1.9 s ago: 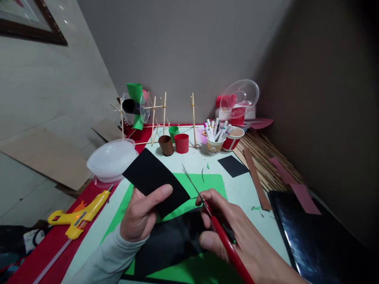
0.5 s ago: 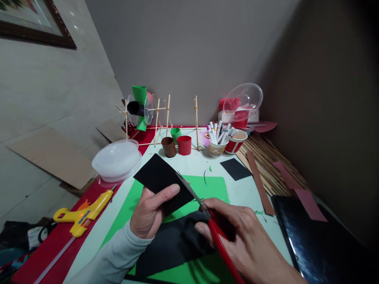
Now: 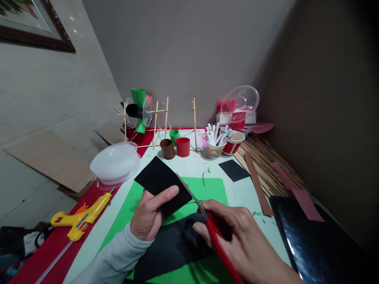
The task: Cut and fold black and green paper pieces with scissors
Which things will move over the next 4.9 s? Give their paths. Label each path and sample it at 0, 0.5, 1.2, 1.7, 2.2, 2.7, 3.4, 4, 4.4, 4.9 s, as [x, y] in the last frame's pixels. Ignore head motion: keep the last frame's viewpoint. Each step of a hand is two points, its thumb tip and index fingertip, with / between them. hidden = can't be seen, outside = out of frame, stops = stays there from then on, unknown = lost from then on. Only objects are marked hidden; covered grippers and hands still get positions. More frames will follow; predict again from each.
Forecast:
red-handled scissors: [208, 221] [210, 220] [210, 222] [212, 220] [212, 218] [209, 216] [209, 217] [208, 216] [211, 216] [215, 206]
narrow folded black paper strip: [163, 185] [165, 185] [169, 189] [175, 193] [177, 195] [175, 195] [175, 197] [177, 201] [184, 207] [183, 210]
left hand: [180, 184]/[178, 176] [183, 185]/[178, 178] [185, 191]/[179, 184] [191, 197]/[175, 206] [183, 186]/[180, 186] [181, 185]/[157, 199] [183, 186]/[159, 204] [187, 189]/[167, 207] [193, 195]/[171, 213] [194, 198]/[192, 195]
right hand: [195, 223]/[201, 226] [197, 218]/[209, 231] [191, 231]/[204, 222] [191, 223]/[207, 225] [193, 217]/[203, 222] [196, 218]/[202, 220] [196, 219]/[202, 218] [200, 217]/[203, 219] [207, 218]/[206, 220] [202, 200]/[206, 201]

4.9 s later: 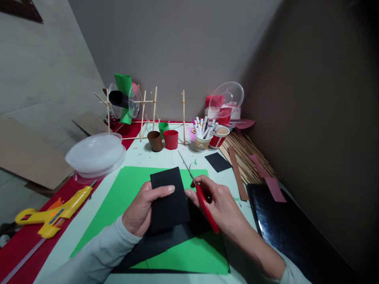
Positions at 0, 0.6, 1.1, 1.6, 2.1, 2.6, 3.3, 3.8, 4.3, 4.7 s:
red-handled scissors: [199, 192] [214, 175] [226, 184] stops
narrow folded black paper strip: [169, 198] [159, 173] [161, 179] [160, 178] [165, 171] [149, 180] [172, 175] [167, 175] [171, 181] [173, 185]
left hand: [180, 187]/[178, 184] [164, 171]/[159, 165] [162, 171]/[160, 166] [161, 174]/[156, 164] [155, 162]/[159, 162] [160, 164]/[158, 161] [169, 179]/[167, 148] [160, 177]/[171, 172] [167, 180]/[166, 177] [172, 180]/[175, 167]
right hand: [187, 189]/[191, 190] [223, 182]/[221, 180] [183, 191]/[184, 193] [217, 240]/[214, 247] [172, 165]/[177, 161] [155, 208]/[151, 210] [177, 176]/[186, 165] [183, 174]/[176, 171] [185, 177]/[186, 176] [188, 178]/[186, 159]

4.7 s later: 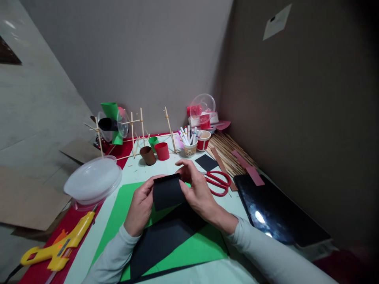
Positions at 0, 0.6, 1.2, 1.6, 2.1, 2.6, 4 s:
narrow folded black paper strip: [168, 191] [165, 190] [168, 193] [169, 195] [173, 180] [171, 184] [168, 191]
left hand: [166, 186]/[168, 175] [163, 191]/[166, 188] [166, 189]/[168, 189] [167, 189]/[168, 191] [166, 185]/[164, 197] [164, 186]/[166, 192] [151, 179]/[155, 197]
right hand: [180, 182]/[176, 166] [167, 188]/[169, 162] [173, 176]/[167, 174] [175, 183]/[169, 187] [180, 173]/[174, 171] [175, 177]/[168, 176] [173, 185]/[174, 181]

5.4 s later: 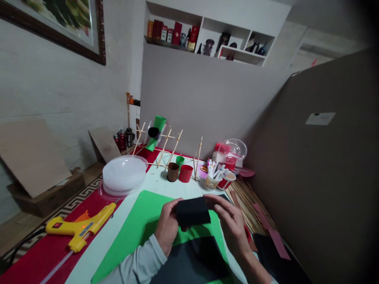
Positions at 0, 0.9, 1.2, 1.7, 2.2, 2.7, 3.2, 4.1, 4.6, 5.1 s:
narrow folded black paper strip: [193, 212] [185, 203] [184, 203] [184, 202] [183, 201] [182, 201] [181, 200] [202, 234] [199, 230] [200, 231]
left hand: [186, 211]/[187, 212] [180, 199]/[178, 206] [178, 199]/[175, 204] [178, 199]/[174, 205] [178, 198]/[174, 204] [178, 199]/[173, 203] [179, 200]/[174, 202] [199, 233]/[203, 232] [195, 229]/[196, 232] [200, 225]/[198, 233]

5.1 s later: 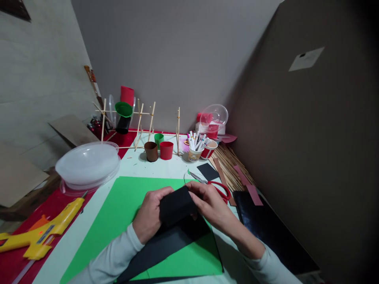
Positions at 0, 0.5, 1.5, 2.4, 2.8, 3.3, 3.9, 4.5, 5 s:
narrow folded black paper strip: [177, 205] [160, 191] [169, 157] [181, 171] stops
wide black paper strip: [166, 243] [166, 243] [166, 243] [166, 243] [166, 243] [168, 242] [167, 246] [164, 250] [167, 251]
left hand: [177, 200]/[176, 207] [164, 192]/[162, 194] [160, 183]/[158, 178] [177, 223]/[171, 217] [174, 223]/[175, 220] [175, 228]/[175, 216] [167, 210]/[165, 202] [161, 207]/[164, 196] [176, 217]/[175, 222]
right hand: [183, 192]/[183, 197] [163, 194]/[168, 192] [170, 163]/[170, 156] [194, 194]/[193, 189] [185, 228]/[186, 212] [186, 238]/[187, 213] [187, 249]/[190, 221] [188, 257]/[184, 228] [186, 236]/[189, 232]

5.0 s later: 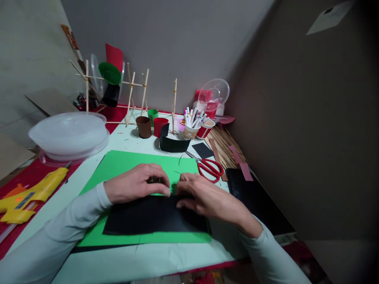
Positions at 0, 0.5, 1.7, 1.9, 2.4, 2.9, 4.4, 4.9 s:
wide black paper strip: [156, 215] [150, 149] [151, 151] [151, 151] [154, 153] [155, 153] [158, 172] [161, 176]
thin black paper sliver: [166, 173] [166, 173] [174, 170] [164, 205] hidden hidden hidden hidden
left hand: [168, 187]/[166, 192] [149, 152]/[146, 154] [152, 156]/[148, 155] [152, 156]/[147, 155] [153, 157]/[151, 155] [154, 156]/[152, 155] [157, 158]/[160, 151] [156, 152]/[160, 153]
right hand: [177, 205]/[181, 202] [170, 175]/[167, 166] [163, 212]/[164, 179] outside/[148, 243] [177, 192]/[179, 172] [185, 187]/[175, 184] [177, 164]/[161, 156] [181, 165]/[161, 155]

